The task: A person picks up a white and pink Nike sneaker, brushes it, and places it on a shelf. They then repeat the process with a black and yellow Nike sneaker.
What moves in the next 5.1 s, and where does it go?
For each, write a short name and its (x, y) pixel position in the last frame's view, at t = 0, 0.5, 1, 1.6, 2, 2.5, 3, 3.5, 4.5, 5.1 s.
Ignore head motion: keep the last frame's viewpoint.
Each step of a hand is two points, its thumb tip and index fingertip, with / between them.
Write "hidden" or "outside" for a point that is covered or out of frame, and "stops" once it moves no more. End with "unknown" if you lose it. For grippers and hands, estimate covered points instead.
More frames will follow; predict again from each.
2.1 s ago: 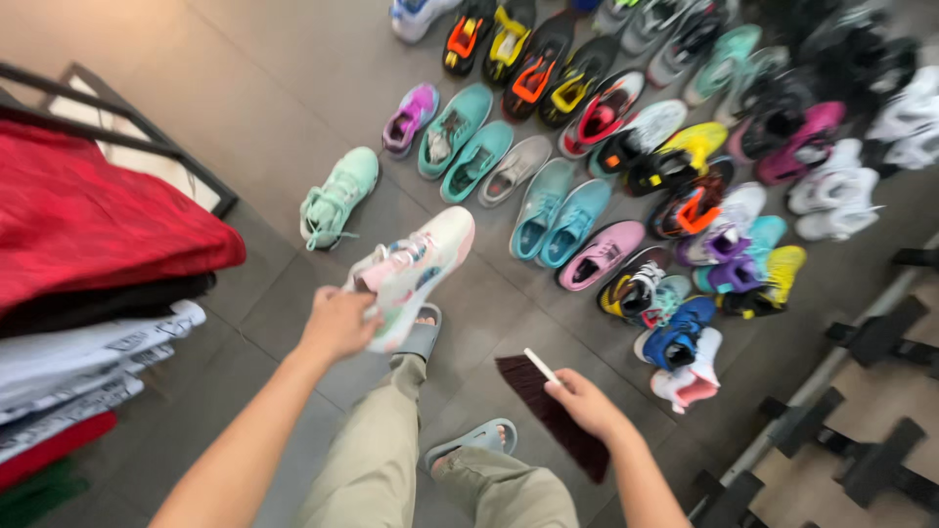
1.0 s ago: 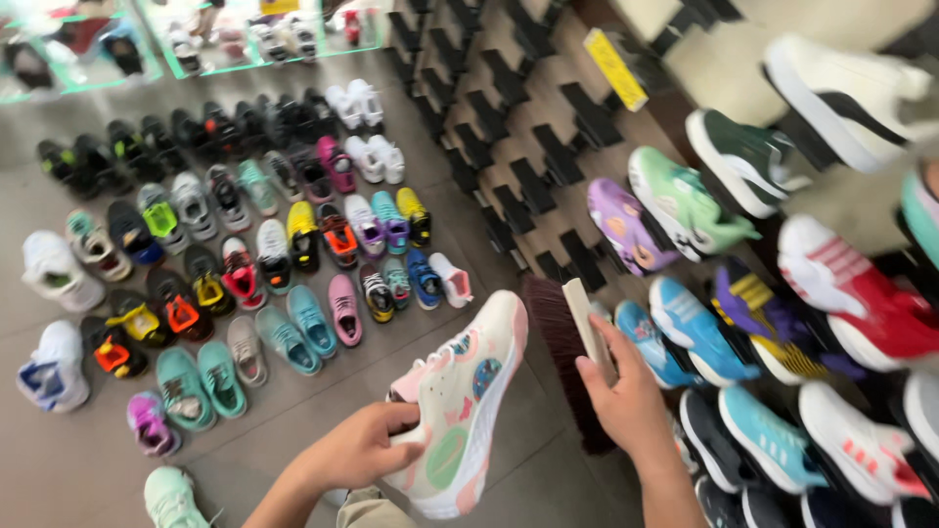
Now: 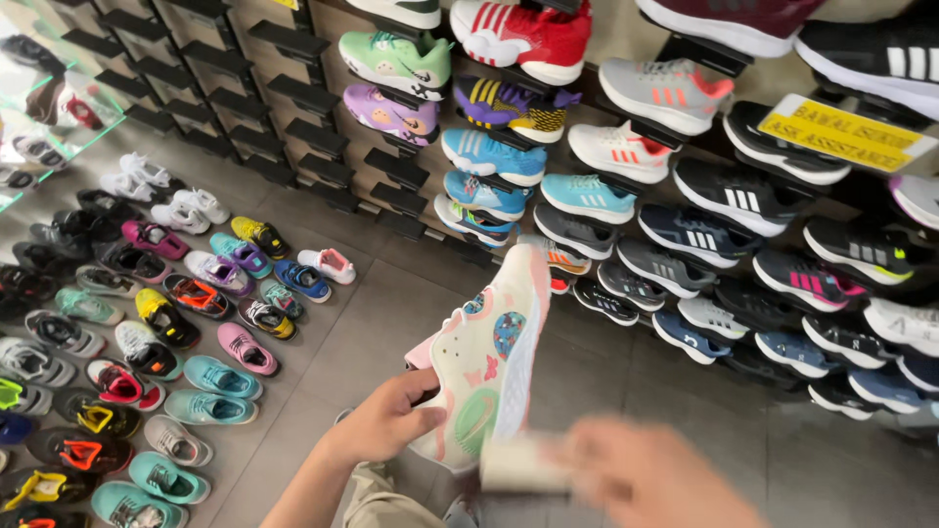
white and pink Nike sneaker: (487, 359) (511, 367) (514, 380) (515, 376) (503, 375) (504, 360) (493, 352) (489, 388) (404, 417) (379, 434)
dark-bristled hand brush: (525, 469) (592, 394) (649, 329) (676, 353) (641, 412) (548, 481) hidden hidden outside (453, 525)
left hand: (445, 417)/(471, 411) (468, 406)/(477, 411) (459, 423)/(483, 406) (424, 392)/(470, 365) (409, 393)/(463, 373) (411, 387)/(466, 357) (394, 388)/(453, 361) (406, 411)/(452, 377) (323, 478)/(378, 433) (345, 496)/(370, 483)
right hand: (554, 472)/(575, 472) outside (659, 335)/(683, 300) (687, 360)/(698, 309) (663, 447)/(655, 389) outside/(579, 468) unknown

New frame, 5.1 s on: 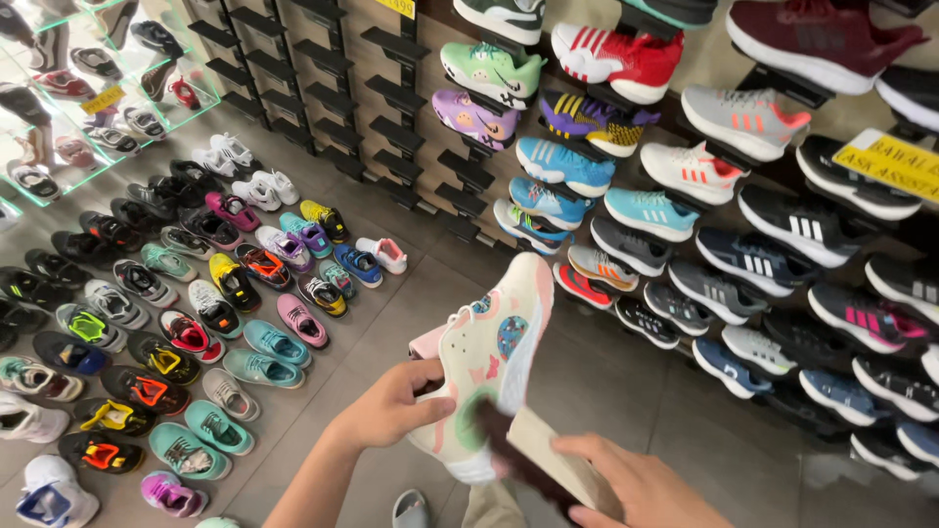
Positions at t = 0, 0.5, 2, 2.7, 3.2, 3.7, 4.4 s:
white and pink Nike sneaker: (484, 364) (507, 339) (506, 364) (484, 404) (512, 375) (427, 311) (475, 341)
dark-bristled hand brush: (534, 458) (542, 422) (544, 450) (599, 311) (587, 404) (629, 313) (613, 313)
left hand: (455, 408)/(470, 405) (485, 382)/(475, 400) (460, 405)/(475, 410) (437, 437)/(463, 424) (418, 415)/(464, 409) (415, 393)/(425, 386) (460, 393)/(478, 389)
right hand: (577, 513)/(561, 451) (565, 475)/(567, 422) (587, 463)/(546, 425) (618, 345)/(603, 308) (585, 395)/(617, 359) (638, 352)/(670, 304) (622, 353)/(635, 302)

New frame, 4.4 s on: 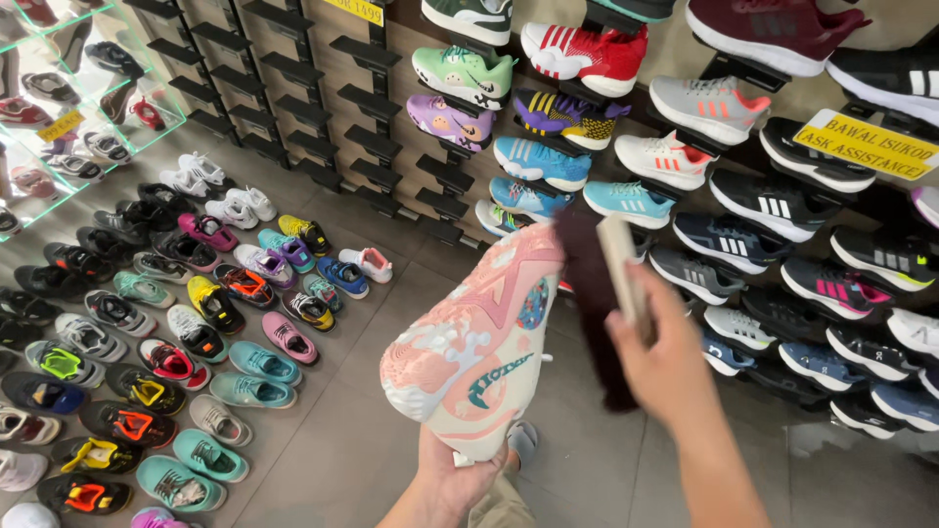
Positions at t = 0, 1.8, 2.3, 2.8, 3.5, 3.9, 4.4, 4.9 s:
white and pink Nike sneaker: (472, 340) (474, 343) (472, 347) (487, 359) (499, 378) (535, 376) (531, 365) (562, 339)
dark-bristled hand brush: (605, 301) (554, 338) (608, 304) (628, 281) (559, 381) (695, 312) (719, 443) (745, 391)
left hand: (462, 393)/(479, 388) (469, 409)/(475, 379) (424, 374)/(464, 360) (437, 383)/(467, 371) (423, 387)/(462, 367) (448, 397)/(481, 410) (494, 415)/(498, 413) (530, 384)/(516, 382)
right hand: (617, 338)/(625, 288) (592, 393)/(578, 350) (624, 338)/(627, 289) (637, 309)/(632, 254) (608, 446)/(602, 412) (707, 342)/(714, 290) (751, 466)/(721, 398) (781, 362)/(737, 342)

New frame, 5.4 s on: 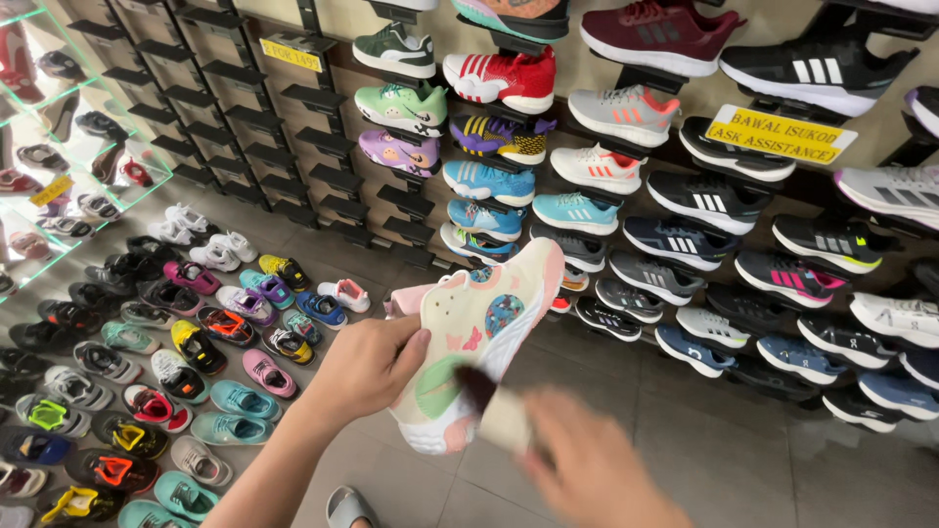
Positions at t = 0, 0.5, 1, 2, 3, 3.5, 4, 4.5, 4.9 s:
white and pink Nike sneaker: (472, 337) (479, 338) (488, 370) (500, 378) (491, 393) (492, 389) (496, 419) (495, 411) (510, 440)
dark-bristled hand brush: (496, 412) (516, 397) (595, 372) (562, 358) (609, 381) (539, 514) (539, 391) (592, 406) (605, 454)
left hand: (425, 342)/(399, 364) (434, 345)/(401, 366) (460, 367)/(431, 383) (460, 380)/(442, 397) (427, 387)/(405, 410) (424, 393)/(404, 418) (463, 391)/(440, 413) (474, 437)/(497, 405) (475, 505)/(506, 423)
right hand: (534, 455)/(526, 408) (557, 441)/(549, 398) (574, 371)/(591, 328) (570, 393)/(580, 342) (620, 385)/(617, 340) outside/(552, 487) (561, 434)/(554, 375) (585, 398)/(575, 367) (602, 424)/(575, 394)

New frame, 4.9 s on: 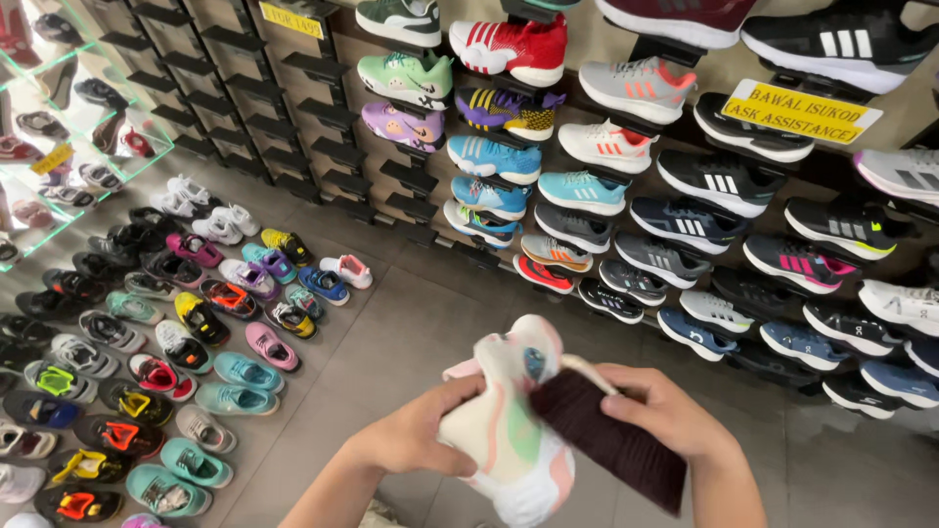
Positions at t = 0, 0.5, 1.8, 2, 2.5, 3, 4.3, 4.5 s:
white and pink Nike sneaker: (509, 415) (505, 419) (505, 398) (500, 380) (482, 380) (449, 352) (423, 377) (421, 376)
dark-bristled hand brush: (605, 431) (594, 463) (570, 436) (566, 441) (574, 431) (575, 420) (511, 372) (576, 371)
left hand: (473, 477)/(506, 398) (478, 481)/(511, 431) (456, 400)/(490, 377) (459, 383)/(487, 364) (507, 455)/(515, 432) (493, 395)/(497, 402) (476, 416)/(475, 420) (471, 421)/(448, 438)
right hand: (602, 401)/(576, 372) (601, 448)/(566, 415) (590, 397)/(566, 388) (582, 408)/(552, 403) (577, 402)/(541, 408) (602, 390)/(600, 344) (539, 382)/(528, 344) (587, 360)/(592, 316)

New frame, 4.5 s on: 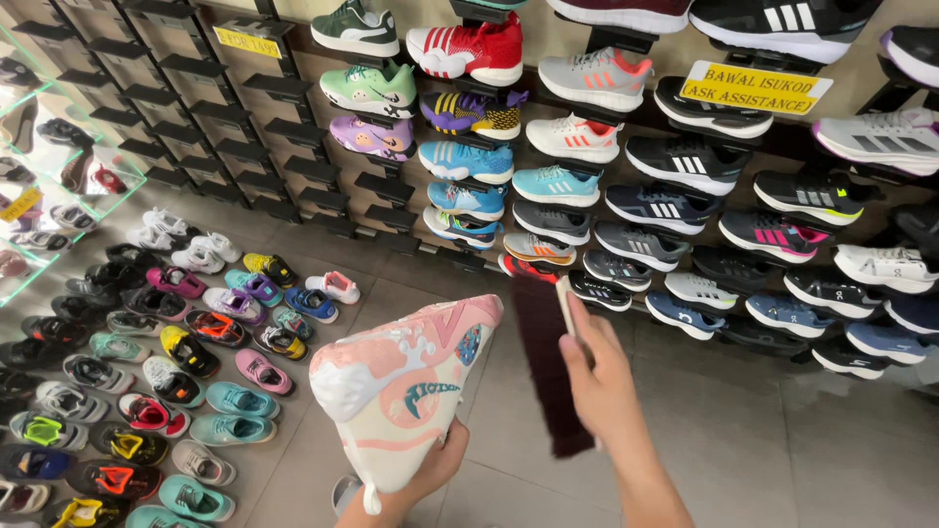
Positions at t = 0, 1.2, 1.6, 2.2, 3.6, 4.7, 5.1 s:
white and pink Nike sneaker: (403, 384) (382, 379) (355, 361) (323, 334) (371, 304) (364, 339) (316, 333)
dark-bristled hand brush: (555, 364) (526, 366) (527, 350) (499, 311) (393, 385) (501, 302) (350, 380)
left hand: (458, 424)/(436, 444) (441, 420)/(447, 388) (393, 404)/(385, 371) (331, 369)/(333, 341) (312, 351)/(345, 318) (386, 392)/(360, 396) (325, 373)/(372, 333)
right hand: (564, 351)/(565, 307) (542, 371)/(546, 329) (537, 346)/(548, 307) (502, 316)/(513, 275) (426, 423)/(411, 395) (499, 317)/(517, 262) (380, 403)/(391, 393)

